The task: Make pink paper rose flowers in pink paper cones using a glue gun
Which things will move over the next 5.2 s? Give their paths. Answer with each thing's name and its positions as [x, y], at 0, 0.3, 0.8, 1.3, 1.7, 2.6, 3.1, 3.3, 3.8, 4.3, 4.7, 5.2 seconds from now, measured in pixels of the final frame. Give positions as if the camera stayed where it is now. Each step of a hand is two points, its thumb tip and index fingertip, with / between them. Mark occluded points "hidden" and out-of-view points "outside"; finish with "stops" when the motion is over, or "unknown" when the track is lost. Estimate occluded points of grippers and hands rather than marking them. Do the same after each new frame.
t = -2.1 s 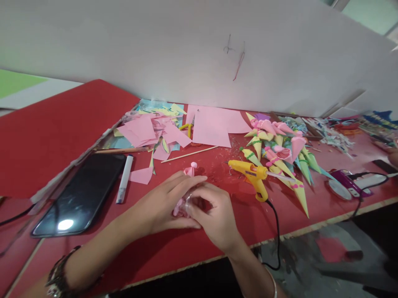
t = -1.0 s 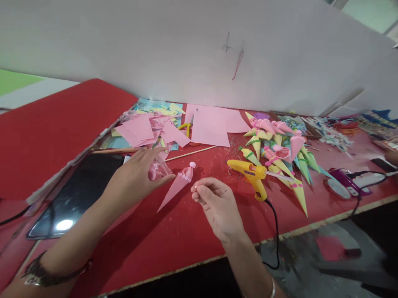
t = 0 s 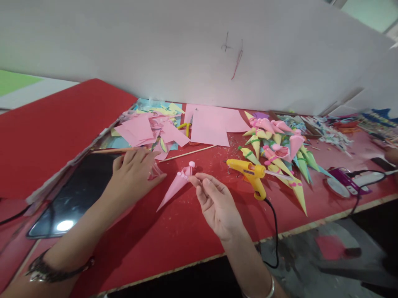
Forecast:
pink paper cone: [177, 184] [177, 184] [177, 184] [177, 184] [177, 184] [177, 184] [177, 184] [177, 184] [178, 169] [188, 180] [190, 181] [190, 183]
plastic bag of pink clay: [154, 171] [154, 171] [140, 172] stops
small pink clay ball: [201, 182] [201, 181] [190, 175] hidden hidden [189, 183] hidden hidden hidden [200, 182] [195, 180] [196, 181]
left hand: [161, 170]/[159, 155] [162, 170]/[158, 155] [175, 173]/[179, 166] [182, 181]/[188, 184] [195, 194]/[203, 202] [192, 186]/[195, 196] [187, 188]/[175, 159] [184, 188]/[180, 162] [182, 175]/[183, 160] [194, 187]/[196, 170] [196, 191]/[195, 159] [195, 190]/[195, 159]
right hand: [203, 179]/[200, 176] [206, 177]/[200, 175] [217, 169]/[194, 169] [217, 170]/[191, 165] [221, 169]/[193, 161] [197, 192]/[187, 181] [199, 187]/[199, 193] [204, 183]/[200, 185] [208, 179]/[203, 175] [203, 183]/[196, 180] [200, 181]/[192, 177] [201, 180]/[193, 176]

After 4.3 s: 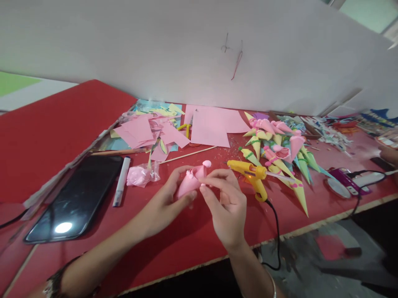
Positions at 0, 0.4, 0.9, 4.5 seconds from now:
plastic bag of pink clay: [141, 175] [141, 175] [141, 175] [150, 180]
left hand: [196, 189]/[196, 172] [197, 193]/[196, 161] [196, 192]/[196, 161] [156, 179]/[151, 186]
right hand: [204, 185]/[197, 183] [201, 183]/[193, 179] [202, 182]/[194, 178] [197, 192]/[188, 201]

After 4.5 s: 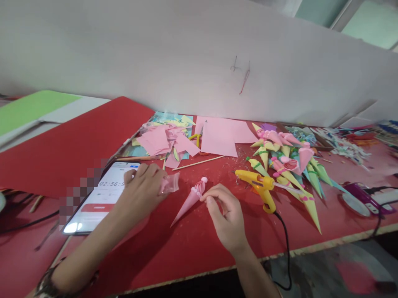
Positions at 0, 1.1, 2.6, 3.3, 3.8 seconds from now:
plastic bag of pink clay: [168, 184] [197, 208] [199, 207] [201, 209] [201, 205]
left hand: [171, 183]/[166, 189] [188, 198]/[203, 182] [196, 202]/[202, 190] [196, 207]/[204, 197] [198, 206]/[205, 185]
right hand: [208, 197]/[200, 205] [198, 207]/[190, 204] [212, 197]/[208, 197] [215, 196]/[212, 198] [214, 196]/[215, 196]

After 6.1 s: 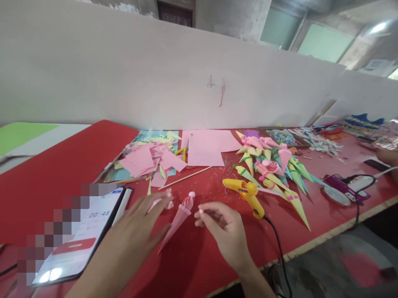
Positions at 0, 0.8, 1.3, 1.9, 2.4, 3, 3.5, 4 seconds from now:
small pink clay piece: [201, 212] [193, 221] [193, 222] [191, 227] [197, 226] [203, 220] [194, 218] [195, 216]
right hand: [200, 215]/[198, 211] [194, 228]/[187, 221] [196, 225]/[188, 222] [195, 231]/[187, 230] [202, 225]/[197, 229] [203, 222]/[197, 221] [197, 221]/[187, 217] [199, 216]/[194, 219]

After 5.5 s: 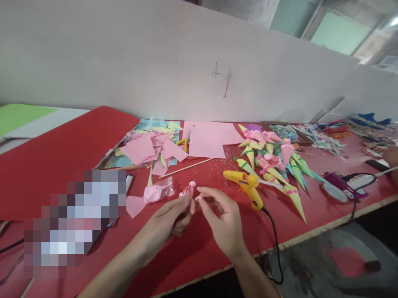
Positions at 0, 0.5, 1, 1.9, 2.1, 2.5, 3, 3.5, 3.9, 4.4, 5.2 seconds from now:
pink paper cone: [186, 193] [186, 193] [186, 193] [186, 193] [186, 193] [186, 193] [186, 193] [186, 193] [186, 193] [183, 198] [189, 205]
small pink clay piece: [198, 198] [200, 198] [204, 199] [207, 202] [207, 198] [202, 200] [208, 200] [207, 201] [208, 202] [208, 204] [201, 196]
left hand: [194, 196]/[190, 216] [190, 197]/[181, 220] [189, 197]/[182, 218] [191, 210]/[178, 228] [181, 195]/[171, 224] [188, 206]/[187, 217] [186, 217]/[189, 218] [168, 190]/[167, 195] [173, 191]/[176, 189] [184, 207]/[183, 193] [191, 197]/[196, 194]
right hand: [201, 200]/[194, 195] [202, 201]/[193, 198] [205, 200]/[196, 196] [208, 200]/[201, 204] [206, 201]/[203, 201] [203, 202]/[200, 201] [208, 201]/[201, 203] [209, 201]/[202, 203] [210, 202]/[204, 202] [209, 206]/[205, 207] [203, 199]/[197, 197]

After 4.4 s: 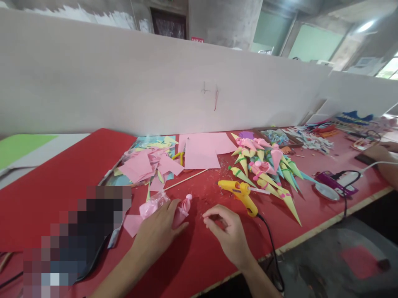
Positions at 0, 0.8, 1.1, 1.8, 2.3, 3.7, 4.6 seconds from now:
pink paper cone: [182, 213] [187, 220] [185, 220] [186, 220] [187, 221] [180, 217] [179, 215]
small pink clay piece: [205, 217] [197, 210] [194, 212] [195, 215] [197, 218] hidden hidden
left hand: [184, 221]/[182, 207] [189, 211]/[194, 207] [196, 214]/[200, 204] [195, 215]/[196, 200] [195, 220]/[195, 199] [187, 208]/[197, 210] [185, 205]/[189, 227]
right hand: [206, 219]/[202, 220] [200, 212]/[193, 211] [198, 214]/[190, 212] [199, 215]/[190, 213] [199, 218]/[191, 215] [207, 209]/[200, 210] [205, 211]/[198, 210]

